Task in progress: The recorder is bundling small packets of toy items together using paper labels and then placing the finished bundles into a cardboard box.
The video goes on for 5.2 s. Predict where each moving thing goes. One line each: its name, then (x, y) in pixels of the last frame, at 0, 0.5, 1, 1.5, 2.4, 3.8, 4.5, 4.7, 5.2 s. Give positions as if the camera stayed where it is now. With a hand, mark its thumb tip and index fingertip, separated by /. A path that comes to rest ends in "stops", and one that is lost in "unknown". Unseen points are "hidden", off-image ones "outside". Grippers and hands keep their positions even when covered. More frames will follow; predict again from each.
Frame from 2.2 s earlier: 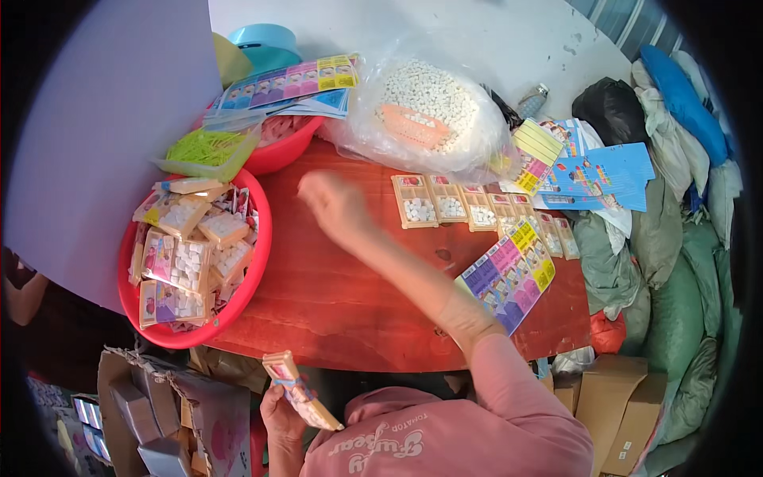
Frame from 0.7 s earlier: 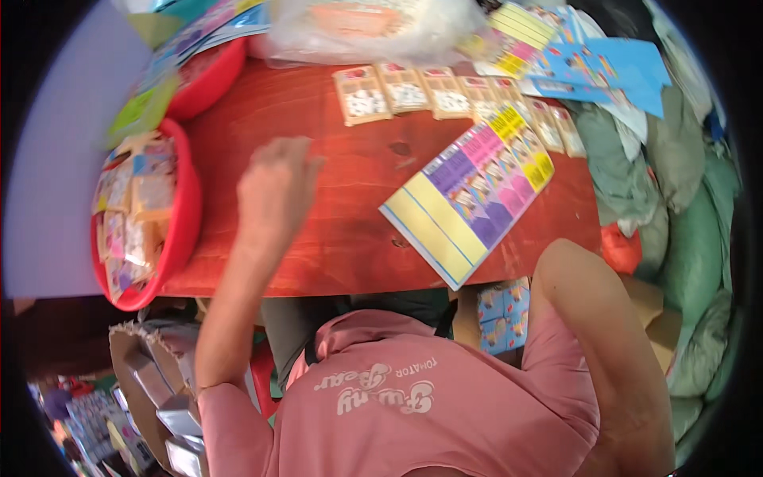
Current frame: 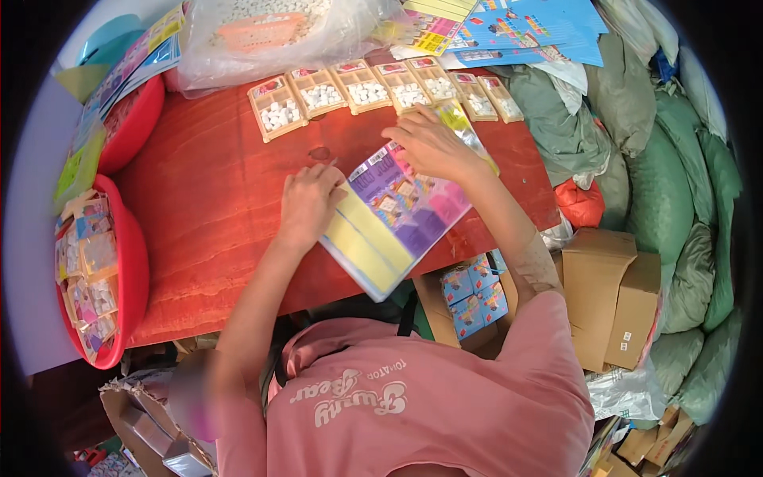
sheet of colourful sticker labels: (405, 203) (400, 228) (392, 225) (398, 209) stops
beige toy packet with white pieces: (275, 107) (275, 107) (275, 107) (275, 103) (240, 289) (250, 292) (242, 317) (240, 320) (226, 329)
purple label strip: (389, 212) (376, 237) (392, 227) (493, 187) (270, 360) (229, 293) (224, 316) (223, 322) (201, 329)
left hand: (337, 193)/(332, 184) (331, 190)/(327, 191) (330, 186)/(326, 187) (292, 125)/(287, 110) (257, 307)/(230, 285) (221, 310)/(213, 313) (226, 328)/(230, 327) (221, 338)/(229, 331) (212, 339)/(225, 326)
right hand: (402, 149)/(386, 131) (367, 191)/(353, 179) (425, 193)/(428, 190) (500, 176)/(509, 173) (286, 319)/(280, 276) (254, 262)/(259, 237) (240, 293)/(242, 269) (236, 283)/(242, 269) (213, 318)/(219, 318)

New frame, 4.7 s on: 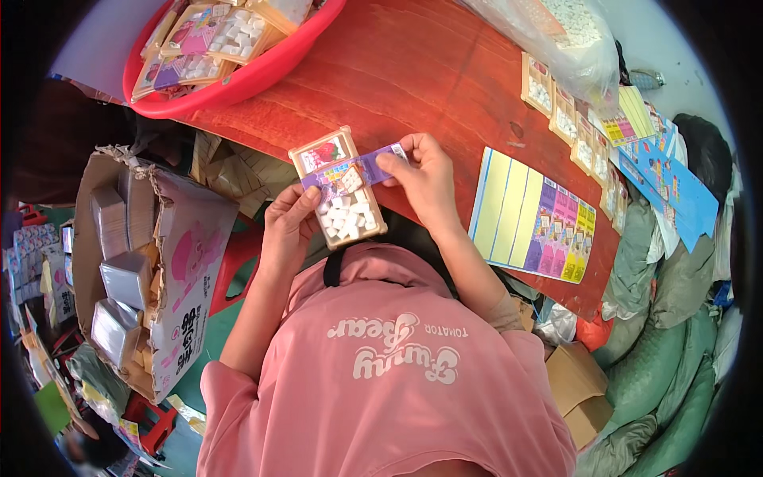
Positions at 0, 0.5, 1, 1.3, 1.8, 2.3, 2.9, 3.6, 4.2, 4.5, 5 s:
sheet of colourful sticker labels: (533, 219) (533, 219) (533, 219) (533, 219) (533, 219) (533, 219) (534, 232) (532, 229) (549, 235) (548, 231) (539, 227)
beige toy packet with white pieces: (337, 188) (328, 184) (308, 181) (314, 180) (309, 13) hidden hidden hidden hidden hidden hidden
purple label strip: (346, 175) (323, 163) (314, 165) (314, 165) outside hidden hidden hidden hidden hidden hidden
purple label strip: (541, 225) (541, 225) (541, 225) (541, 225) (541, 225) (541, 225) (531, 226) (540, 240) (543, 226) (559, 248) (582, 250)
left hand: (311, 188)/(320, 188) (306, 182)/(336, 181) (302, 172)/(352, 187) (304, 170)/(341, 173) outside outside (512, 178)/(519, 159) (516, 172)/(514, 168) (526, 173)/(526, 168) (519, 170)/(519, 167) (542, 99)/(545, 87)
right hand: (381, 155)/(394, 150) (341, 163)/(338, 170) (329, 168)/(344, 165) (325, 175)/(347, 156) (439, 152)/(438, 152) (486, 189)/(487, 189) (540, 187)/(542, 173) (578, 236)/(583, 236) (557, 196)/(561, 176) (595, 250)/(596, 246) (603, 263)/(606, 263)

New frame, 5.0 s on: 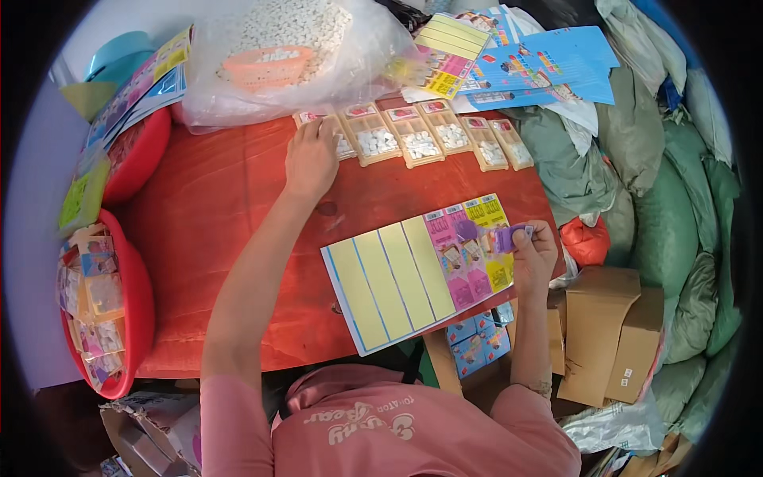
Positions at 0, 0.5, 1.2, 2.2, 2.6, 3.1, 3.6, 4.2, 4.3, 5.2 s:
beige toy packet with white pieces: (325, 134) (259, 258) (246, 335) (240, 368) (238, 368) (225, 381) (226, 367) (231, 364) (232, 364) (225, 355)
purple label strip: (491, 236) (360, 281) (247, 337) (232, 363) (233, 365) (193, 364) (211, 367) (218, 364) (219, 364) (210, 352)
left hand: (340, 141)/(334, 125) (287, 279)/(268, 256) (228, 353)/(222, 334) (218, 382)/(216, 381) (225, 380)/(230, 375) (214, 389)/(219, 374) (204, 384)/(213, 364) (208, 375)/(216, 351) (209, 374)/(217, 351) (206, 368)/(212, 352)
right hand: (520, 233)/(525, 227) (419, 309)/(436, 282) (273, 300)/(280, 285) (245, 345)/(247, 328) (243, 340)/(247, 325) (231, 363)/(236, 366) (217, 340)/(221, 337) (223, 353)/(229, 353) (223, 353)/(228, 352) (214, 326)/(219, 330)

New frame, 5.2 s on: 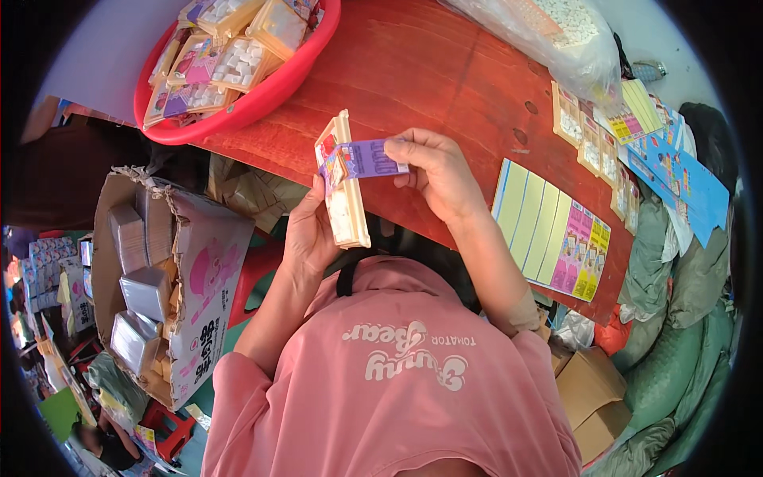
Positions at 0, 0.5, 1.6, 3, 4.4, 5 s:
beige toy packet with white pieces: (341, 180) (314, 195) (302, 177) (402, 125) (362, 48) (362, 48)
purple label strip: (355, 161) (318, 172) (306, 163) (400, 116) (357, 35) (357, 35)
pink label strip: (569, 246) (569, 246) (569, 246) (569, 246) (592, 276) (584, 248)
left hand: (311, 179)/(332, 168) (307, 174)/(328, 173) (294, 165)/(333, 166) (400, 116)/(398, 105) (541, 186)/(539, 183) (554, 135)/(558, 126)
right hand: (391, 139)/(388, 146) (336, 154)/(338, 163) (326, 166)/(346, 167) (438, 133)/(442, 117) (617, 277)/(620, 271) (609, 275)/(614, 281)

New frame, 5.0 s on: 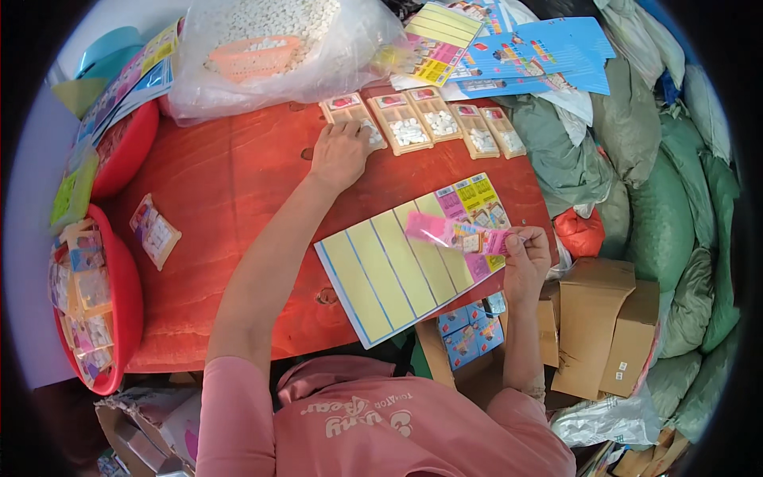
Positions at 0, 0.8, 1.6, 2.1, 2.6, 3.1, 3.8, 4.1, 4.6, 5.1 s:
beige toy packet with white pieces: (353, 123) (222, 346) (235, 331) (234, 359) (231, 364) (204, 386) (195, 398) (200, 384) (182, 202) (185, 192)
pink label strip: (459, 236) (263, 412) (227, 323) (231, 349) (227, 360) (195, 378) (189, 389) (193, 379) (166, 199) (179, 183)
pink label strip: (464, 223) (464, 223) (464, 223) (464, 223) (464, 223) (464, 223) (464, 223) (464, 223) (464, 223) (456, 245)
left hand: (362, 146)/(360, 135) (242, 376)/(222, 351) (214, 346)/(204, 343) (223, 367)/(229, 364) (223, 377)/(223, 362) (202, 381)/(209, 376) (208, 385)/(211, 387) (198, 378)/(207, 375) (161, 203)/(167, 200) (380, 236)/(374, 206)
right hand: (510, 236)/(520, 236) (277, 364)/(275, 330) (248, 289)/(255, 271) (238, 329)/(239, 308) (230, 322)/(235, 318) (196, 377)/(204, 370) (199, 386)/(200, 374) (203, 364)/(204, 354) (308, 298)/(310, 294) (429, 208)/(423, 197)

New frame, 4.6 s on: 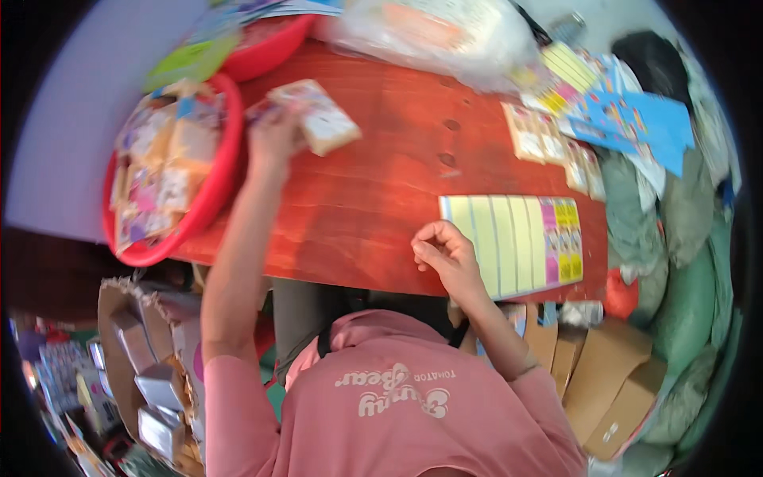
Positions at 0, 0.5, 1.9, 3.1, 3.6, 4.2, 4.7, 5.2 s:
sheet of colourful sticker labels: (513, 246) (513, 250) (508, 252) (514, 263) stops
beige toy packet with white pieces: (525, 132) (525, 132) (525, 132) (503, 138) (371, 211) (351, 226) (351, 226) (349, 234)
pink label strip: (551, 242) (538, 249) (541, 250) (585, 221) (517, 210) (384, 261) (353, 212) (353, 218)
left hand: (298, 106)/(300, 108) (485, 217)/(491, 190) (497, 217)/(500, 200) (509, 171)/(510, 150) (384, 252)/(385, 233) (338, 257)/(336, 227) (326, 215)/(316, 200) (328, 227)/(312, 210)
right hand: (418, 243)/(421, 240) (527, 210)/(526, 200) (544, 213)/(539, 200) (594, 246)/(596, 248) (538, 223)/(539, 217) (423, 238)/(425, 208) (395, 191)/(409, 182) (384, 206)/(402, 188)

